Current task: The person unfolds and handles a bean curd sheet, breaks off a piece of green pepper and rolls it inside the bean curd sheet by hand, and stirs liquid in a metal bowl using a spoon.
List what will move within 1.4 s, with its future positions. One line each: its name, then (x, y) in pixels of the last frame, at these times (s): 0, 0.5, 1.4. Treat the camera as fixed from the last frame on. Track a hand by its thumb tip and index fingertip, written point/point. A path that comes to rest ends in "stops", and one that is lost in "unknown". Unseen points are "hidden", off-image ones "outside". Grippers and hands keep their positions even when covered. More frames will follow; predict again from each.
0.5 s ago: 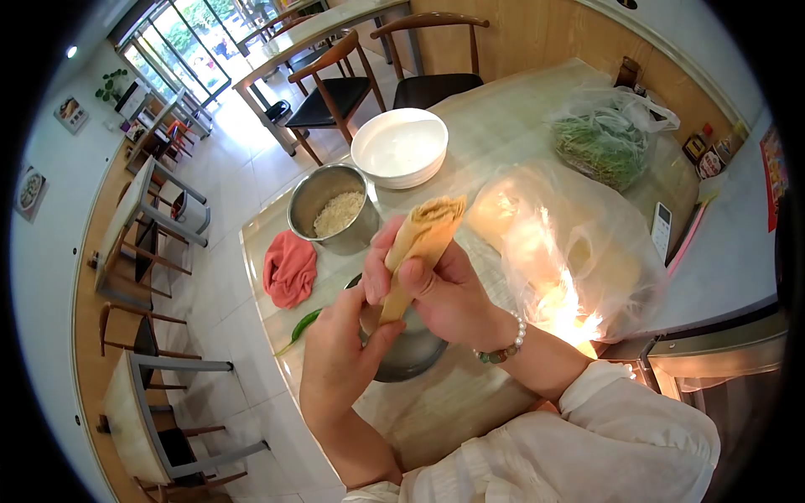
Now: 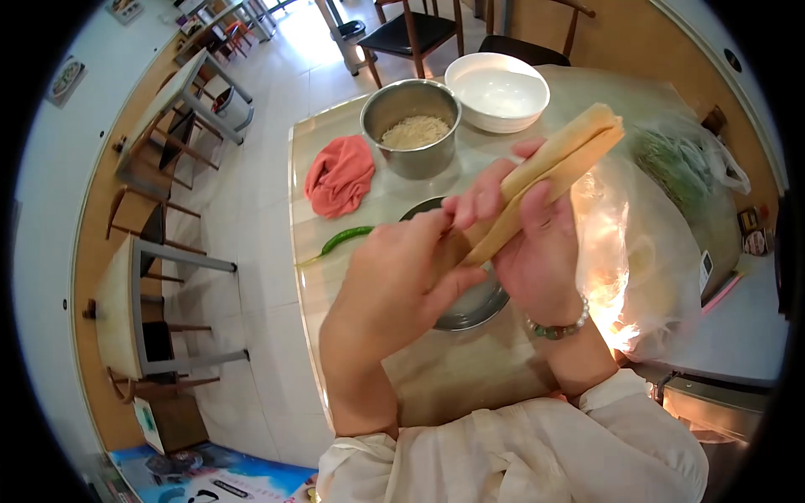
rolled bean curd sheet: (538, 185) (524, 209) (515, 193)
left hand: (466, 273)/(448, 211) (301, 233)/(303, 226) (416, 264)/(400, 230)
right hand: (549, 190)/(503, 136) (595, 155)/(557, 118) (550, 170)/(509, 139)

